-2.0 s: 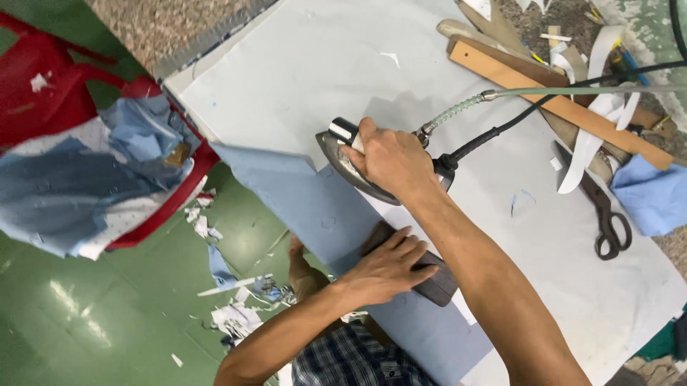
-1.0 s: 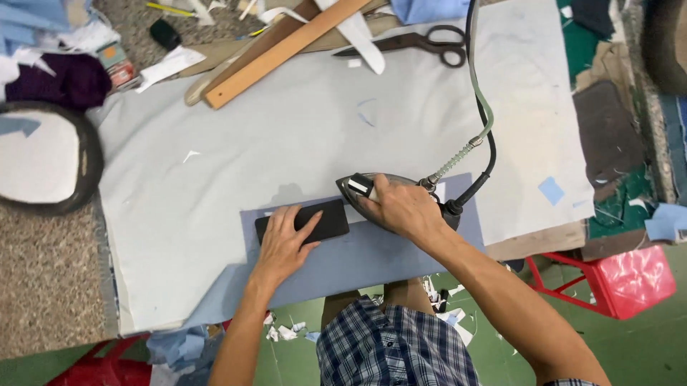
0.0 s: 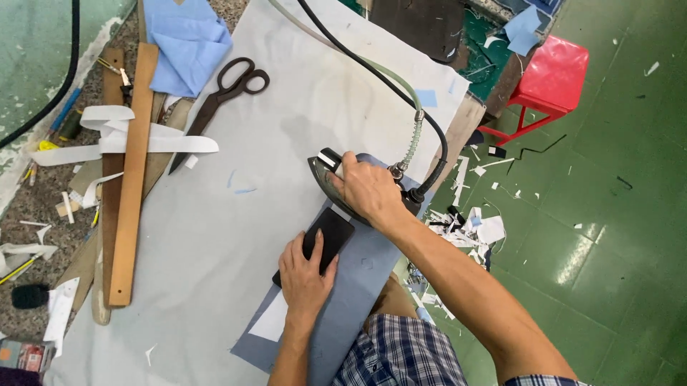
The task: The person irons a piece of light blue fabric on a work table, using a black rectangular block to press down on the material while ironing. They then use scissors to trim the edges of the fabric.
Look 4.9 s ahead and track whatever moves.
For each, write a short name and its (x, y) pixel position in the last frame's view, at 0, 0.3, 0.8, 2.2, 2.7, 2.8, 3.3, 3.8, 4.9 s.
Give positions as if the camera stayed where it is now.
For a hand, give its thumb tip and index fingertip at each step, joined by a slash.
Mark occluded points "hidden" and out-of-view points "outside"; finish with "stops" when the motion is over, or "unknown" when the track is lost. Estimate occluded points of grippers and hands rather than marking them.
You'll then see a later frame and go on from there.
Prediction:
steam iron: (356, 190) (358, 185) (358, 187) (369, 84) stops
black rectangular block: (316, 247) (316, 248) (315, 248) (362, 176) (358, 180) (359, 182) (455, 109) (430, 166) (193, 270)
small blue fabric scrap: (426, 98) (426, 98) (426, 98) (472, 116) (464, 180) (464, 187) (504, 155) (504, 155) hidden
left hand: (336, 254)/(322, 232) (338, 257)/(322, 234) (339, 258)/(321, 235) (387, 170)/(365, 156) (381, 173)/(360, 158) (383, 174)/(361, 158) (480, 110)/(466, 86) (450, 172)/(444, 139) (231, 257)/(186, 250)
right hand: (330, 179)/(351, 174) (330, 177)/(350, 171) (330, 177)/(351, 172) (475, 114)/(513, 115) (516, 124)/(512, 127) (512, 102)/(507, 93) (527, 154)/(540, 157) (524, 103)/(515, 98) (218, 146)/(207, 135)

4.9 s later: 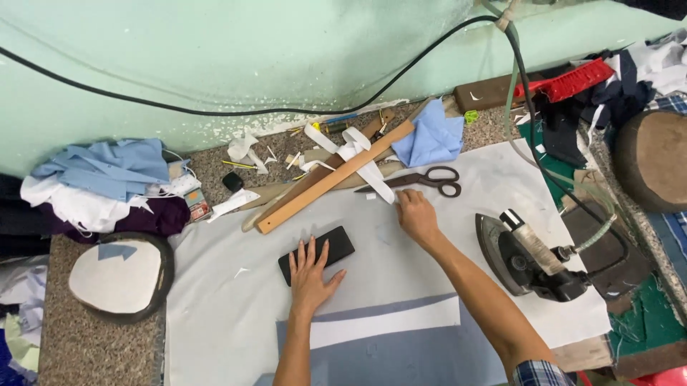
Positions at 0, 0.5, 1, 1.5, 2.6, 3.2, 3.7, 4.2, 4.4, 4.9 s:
black rectangular block: (317, 254) (322, 239) (322, 238) (321, 237) (328, 233) stops
small white interfacing piece: hidden hidden hidden hidden (387, 327) (344, 300) (343, 314) stops
small white interfacing piece: hidden hidden hidden hidden (410, 319) (452, 355) (393, 375) (388, 370) (378, 371) outside
left hand: (344, 271)/(327, 240) (350, 253)/(333, 223) (351, 253)/(333, 222) (354, 252)/(333, 225) (396, 333)/(395, 343) (389, 346)/(374, 326) (399, 384)/(403, 376) (318, 368)/(333, 367) outside/(380, 369) outside/(331, 369)
right hand: (397, 203)/(399, 193) (442, 131)/(442, 129) (407, 158)/(402, 159) (400, 166)/(403, 169) (415, 331)/(421, 341) (466, 358)/(464, 378) outside/(408, 373) outside outside outside

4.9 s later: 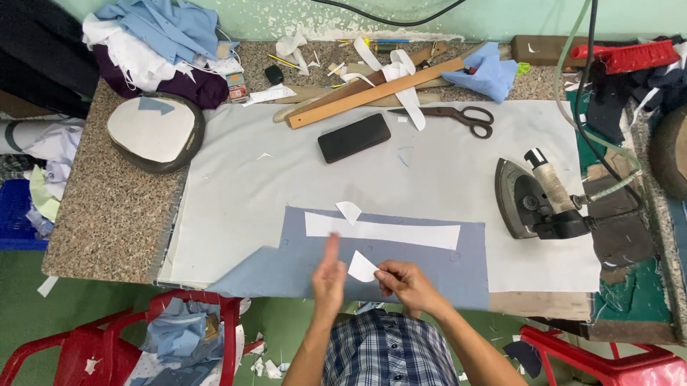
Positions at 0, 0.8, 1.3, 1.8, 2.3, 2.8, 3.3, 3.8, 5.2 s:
steam iron: (539, 199) (539, 199) (539, 199) (539, 199) (539, 199) (539, 199) (539, 199) (531, 183) (543, 185)
small white interfacing piece: (349, 211) (349, 211) (347, 210) (366, 206) (387, 259) (399, 255) (425, 235) (446, 228) (452, 231)
small white interfacing piece: (362, 268) (357, 267) (321, 224) (318, 220) stops
left hand: (342, 262)/(332, 236) (342, 252)/(358, 261) (314, 220)/(313, 222) (347, 245)/(326, 224) (387, 261)/(390, 258) (393, 257)/(397, 259) (421, 239)/(421, 247) (429, 301)/(429, 286) (464, 267)/(450, 235)
right hand: (378, 275)/(374, 282) (367, 269)/(367, 275) (351, 225)/(354, 214) (371, 216)/(374, 217) (415, 256)/(401, 258) (422, 255)/(415, 244) (510, 247)/(510, 243) (559, 183)/(551, 170) (475, 260)/(477, 238)

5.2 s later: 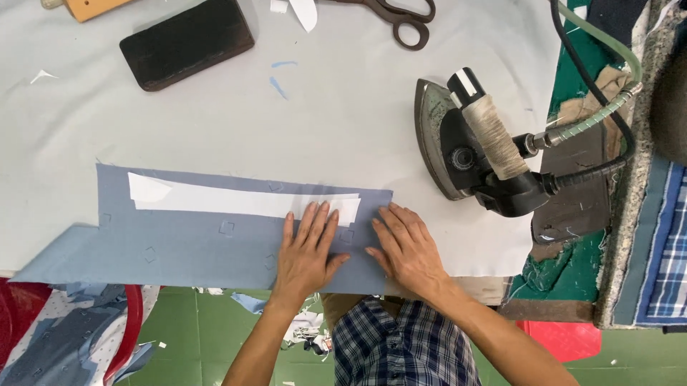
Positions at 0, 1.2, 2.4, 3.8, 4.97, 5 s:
steam iron: (480, 148) (480, 148) (470, 167) (417, 213) (336, 213) (337, 212)
left hand: (353, 255)/(339, 213) (363, 254)/(343, 209) (358, 254)/(348, 212) (325, 248)/(307, 226) (258, 275)/(237, 260) (252, 274)/(231, 259)
right hand: (367, 247)/(372, 220) (362, 228)/(371, 195) (450, 149)/(482, 126) (392, 226)/(414, 201) (301, 231)/(319, 200) (297, 230)/(315, 199)

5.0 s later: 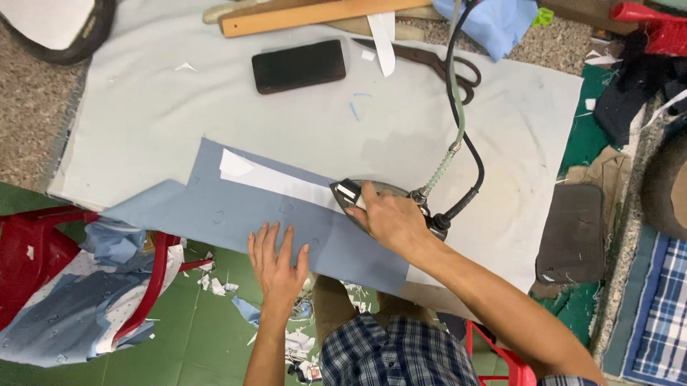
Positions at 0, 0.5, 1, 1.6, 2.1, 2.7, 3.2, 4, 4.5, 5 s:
steam iron: (383, 209) (383, 210) (377, 212) (381, 218) (386, 222) stops
black rectangular block: (298, 66) (298, 65) (300, 119) (275, 198) (264, 186) stops
left hand: (306, 244)/(293, 228) (312, 99)/(294, 65) (311, 142)/(301, 111) (288, 212)/(275, 189) (278, 201)/(266, 177) stops
right hand: (353, 213)/(369, 195) (349, 207)/(368, 189) (347, 205)/(366, 191) (349, 207)/(368, 203) (357, 212)/(375, 212) (356, 195)/(375, 199) (357, 201)/(379, 206) stops

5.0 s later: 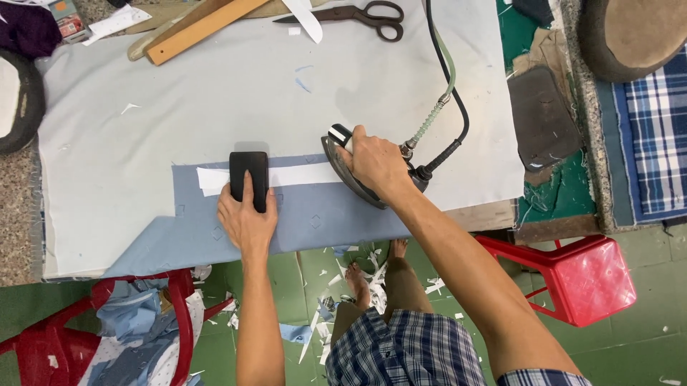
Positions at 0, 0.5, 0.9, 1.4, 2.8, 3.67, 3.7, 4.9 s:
steam iron: (369, 166) (374, 156) (387, 143) (405, 142) (469, 119) (456, 124) (453, 123) (276, 159)
black rectangular block: (249, 181) (251, 180) (250, 180) (261, 179) (375, 143) (367, 147) stops
left hand: (269, 189)/(248, 173) (270, 187)/(245, 171) (271, 187)/(244, 168) (279, 189)/(259, 167) (391, 156)/(378, 135) (265, 191)/(252, 177) (251, 195)/(236, 181) (231, 191)/(205, 170)
right hand: (339, 152)/(360, 152) (340, 165)/(358, 153) (355, 155)/(370, 144) (372, 149)/(388, 141) (473, 162)/(462, 122) (443, 106)/(455, 98) (440, 105)/(453, 97) (268, 180)/(272, 158)

